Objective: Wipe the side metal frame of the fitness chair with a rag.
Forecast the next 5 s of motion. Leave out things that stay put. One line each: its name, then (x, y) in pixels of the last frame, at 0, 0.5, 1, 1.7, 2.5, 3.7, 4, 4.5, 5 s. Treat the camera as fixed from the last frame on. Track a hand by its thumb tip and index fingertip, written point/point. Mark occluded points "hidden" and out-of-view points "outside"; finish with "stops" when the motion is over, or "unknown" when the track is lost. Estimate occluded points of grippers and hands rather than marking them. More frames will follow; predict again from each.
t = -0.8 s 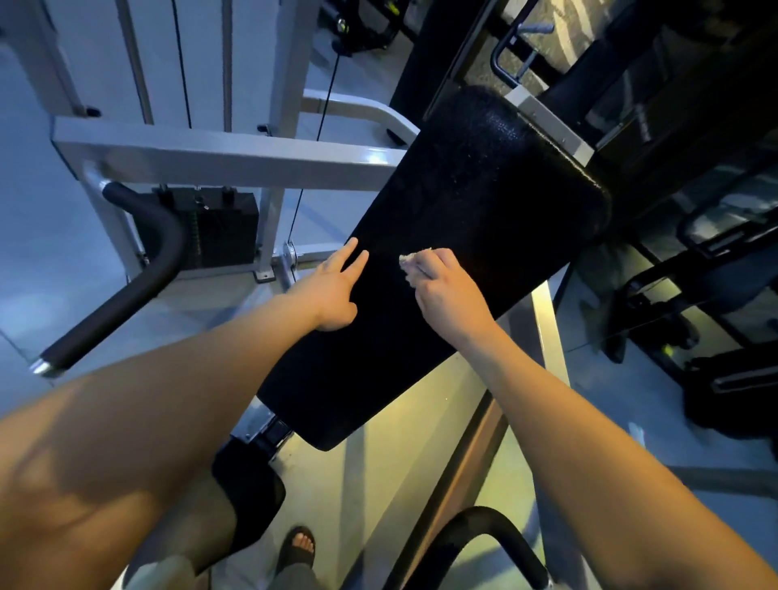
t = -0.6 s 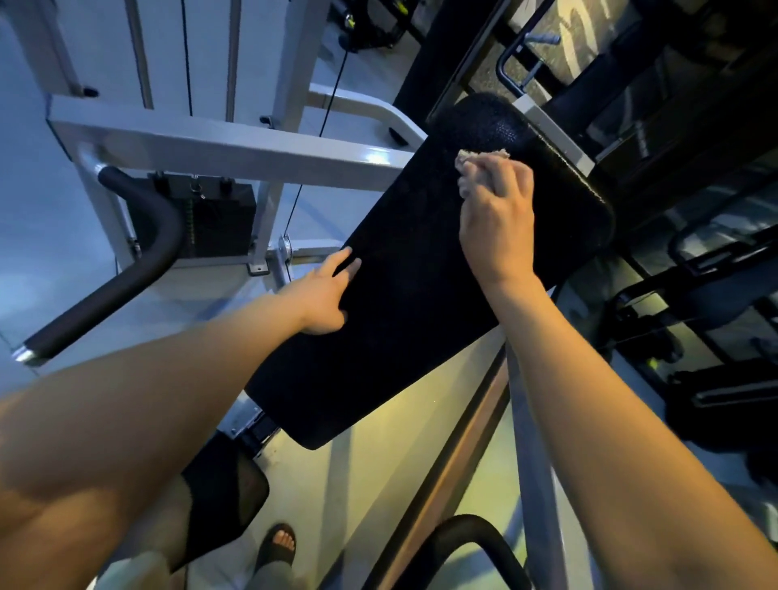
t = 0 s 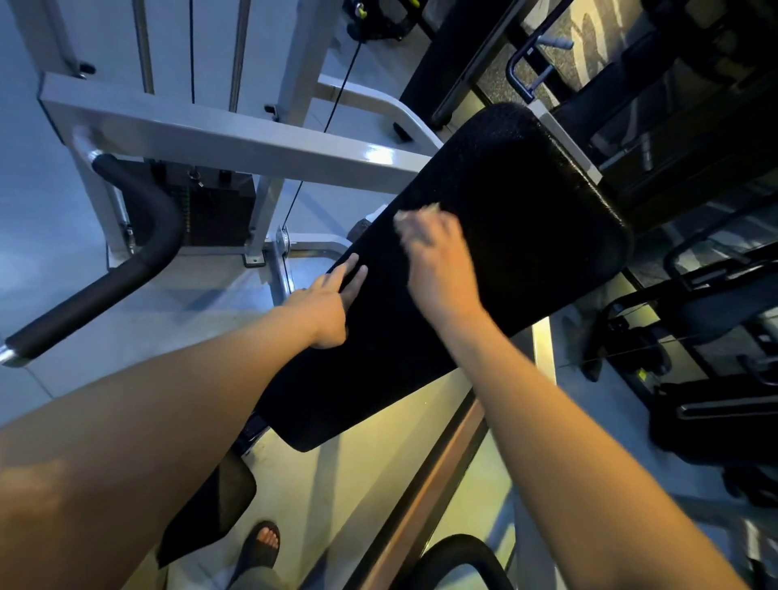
small white rag: (411, 214) (384, 227) (396, 227) (536, 149) (600, 214) (434, 231) (468, 228) (362, 376) (364, 374)
left hand: (337, 335)/(355, 268) (336, 334)/(359, 268) (344, 338)/(362, 269) (359, 343)/(353, 268) (373, 341)/(364, 269) (326, 353)/(319, 340) (346, 342)/(342, 318) (295, 396)/(303, 383) (321, 398)/(326, 389)
right hand: (423, 245)/(406, 216) (389, 254)/(380, 235) (400, 250)/(392, 230) (535, 181)/(528, 158) (612, 242)/(602, 219) (452, 243)/(443, 236) (491, 243)/(471, 225) (375, 402)/(370, 398) (373, 396)/(361, 396)

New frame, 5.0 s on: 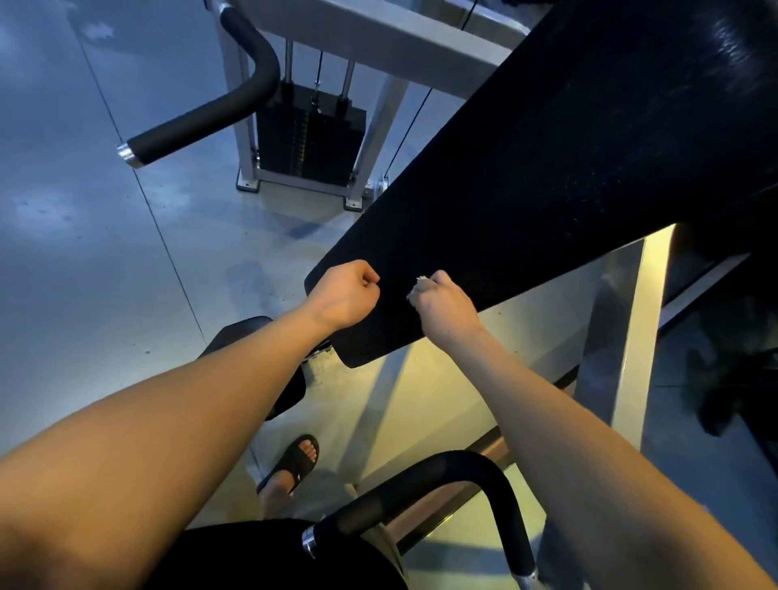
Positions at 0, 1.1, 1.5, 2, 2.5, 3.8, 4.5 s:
small white rag: (419, 283) (438, 231) (433, 242) (437, 220) (390, 293) (286, 186) outside
left hand: (369, 284)/(377, 279) (439, 235)/(436, 213) (430, 249)/(430, 236) (423, 222)/(432, 210) (393, 283)/(394, 275) (241, 104)/(231, 144) outside
right hand: (424, 308)/(412, 306) (517, 274)/(519, 316) (506, 271)/(508, 283) (508, 277)/(512, 294) (445, 311)/(442, 318) (368, 184)/(350, 198) outside

